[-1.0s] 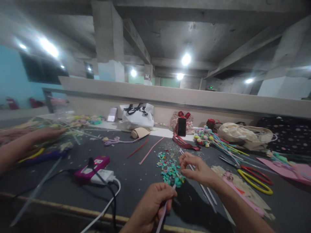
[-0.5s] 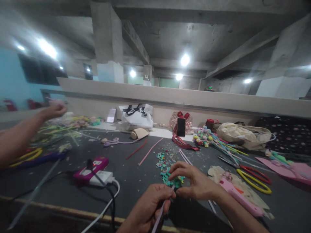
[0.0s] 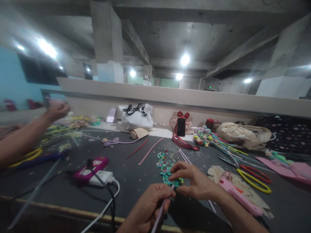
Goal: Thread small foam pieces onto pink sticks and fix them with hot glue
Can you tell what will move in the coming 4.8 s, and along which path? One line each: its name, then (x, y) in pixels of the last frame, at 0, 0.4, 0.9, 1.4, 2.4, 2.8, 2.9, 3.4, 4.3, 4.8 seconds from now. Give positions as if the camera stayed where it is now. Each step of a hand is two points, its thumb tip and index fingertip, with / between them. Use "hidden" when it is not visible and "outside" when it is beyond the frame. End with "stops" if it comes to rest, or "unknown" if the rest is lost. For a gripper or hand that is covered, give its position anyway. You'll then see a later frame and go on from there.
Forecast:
pink stick with teal foam flower: (162, 210) (163, 200) (160, 195) (160, 197) (160, 197) (157, 197) (155, 196) (155, 196) (149, 196) (140, 201)
left hand: (172, 191)/(174, 198) (165, 181)/(169, 186) (162, 178)/(161, 183) (163, 177)/(160, 183) (159, 172)/(159, 179) (158, 173)/(158, 181) (157, 173)/(157, 180) (157, 172)/(156, 180) (150, 169)/(150, 176) (142, 170)/(141, 173)
right hand: (180, 191)/(169, 182) (181, 174)/(176, 164) (162, 196)/(160, 199) (159, 189)/(162, 196) (159, 184)/(157, 190) (171, 189)/(173, 193) (177, 187)/(182, 193) (175, 158)/(175, 160) (165, 159)/(165, 156) (171, 164)/(167, 165)

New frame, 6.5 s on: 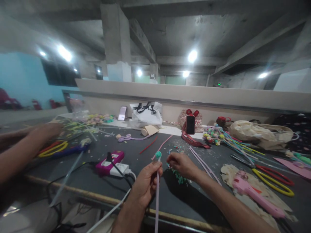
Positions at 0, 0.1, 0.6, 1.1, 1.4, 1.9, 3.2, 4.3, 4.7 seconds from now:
pink stick with teal foam flower: (157, 193) (161, 194) (177, 194) (176, 195) (176, 196) (177, 195) (181, 197) stops
left hand: (161, 164)/(161, 168) (165, 165)/(165, 172) (177, 169)/(177, 176) (175, 169)/(174, 178) (176, 169)/(176, 179) (179, 174)/(177, 180) (182, 174)/(181, 185) (180, 172)/(181, 185) (185, 177)/(183, 186)
right hand: (171, 163)/(168, 164) (176, 165)/(173, 166) (180, 169)/(179, 169) (181, 168)/(178, 169) (186, 171)/(184, 176) (181, 172)/(182, 179) (182, 176)/(186, 180) (184, 171)/(185, 177) (250, 189)/(247, 182)

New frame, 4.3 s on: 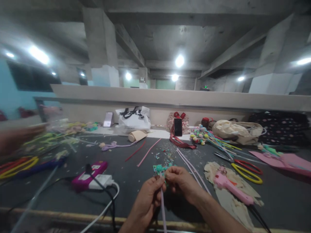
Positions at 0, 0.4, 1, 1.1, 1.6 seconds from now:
pink stick with teal foam flower: (162, 201) (163, 201) (216, 194) (218, 194) (218, 198)
pink hot glue gun: (230, 187) (231, 183) (239, 185) (241, 185) (254, 172)
beige cloth: (230, 194) (230, 194) (230, 194) (237, 202) (232, 194)
left hand: (163, 176)/(164, 188) (167, 181)/(165, 190) (214, 165)/(213, 168) (217, 165)/(218, 167) (216, 171)/(220, 176)
right hand: (166, 174)/(168, 180) (227, 182)/(225, 177) (241, 186)/(237, 186) (243, 188)/(239, 188) (261, 174)/(252, 174)

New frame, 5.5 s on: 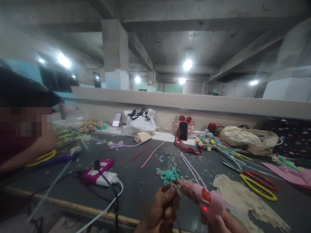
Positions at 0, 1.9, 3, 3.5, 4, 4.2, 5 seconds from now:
pink stick with teal foam flower: (175, 207) (180, 210) (179, 212) (178, 218) (178, 221) (178, 221) (177, 218)
left hand: (174, 188)/(177, 194) (182, 194)/(182, 206) (182, 195)/(184, 210) (186, 205)/(188, 214) (189, 208)/(191, 218) (188, 208)/(190, 218) (187, 203)/(189, 213)

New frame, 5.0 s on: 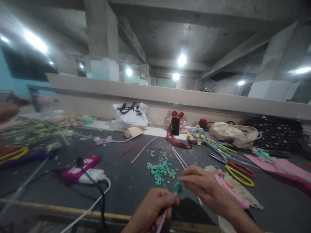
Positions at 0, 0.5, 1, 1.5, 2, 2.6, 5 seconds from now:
pink stick with teal foam flower: (166, 211) (163, 201) (160, 197) (162, 198) (163, 197) (163, 197) (156, 190)
left hand: (176, 196)/(177, 204) (168, 186)/(170, 192) (164, 179)/(167, 187) (167, 182)/(166, 197) (169, 183)/(168, 196) (169, 184)/(168, 195) (157, 177)/(155, 184)
right hand: (189, 186)/(181, 186) (186, 184)/(179, 184) (176, 176)/(174, 168) (167, 178)/(167, 161) (169, 176)/(167, 164) (170, 178)/(166, 165) unknown

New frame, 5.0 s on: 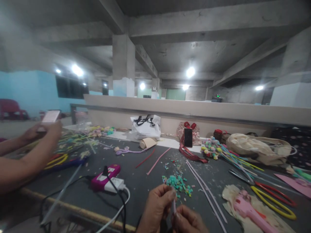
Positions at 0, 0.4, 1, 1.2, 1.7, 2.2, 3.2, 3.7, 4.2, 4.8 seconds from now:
pink stick with teal foam flower: (174, 206) (174, 209) (162, 220) (165, 219) (163, 214) (162, 212) (157, 212) (156, 211) (159, 211) (160, 212)
left hand: (175, 191)/(172, 198) (174, 190)/(175, 199) (175, 200)/(174, 202) (177, 204)/(176, 206) (173, 195)/(171, 199) (162, 182)/(163, 187) (160, 180)/(161, 184) (161, 181)/(162, 186) (162, 182)/(164, 188) (164, 183)/(166, 190)

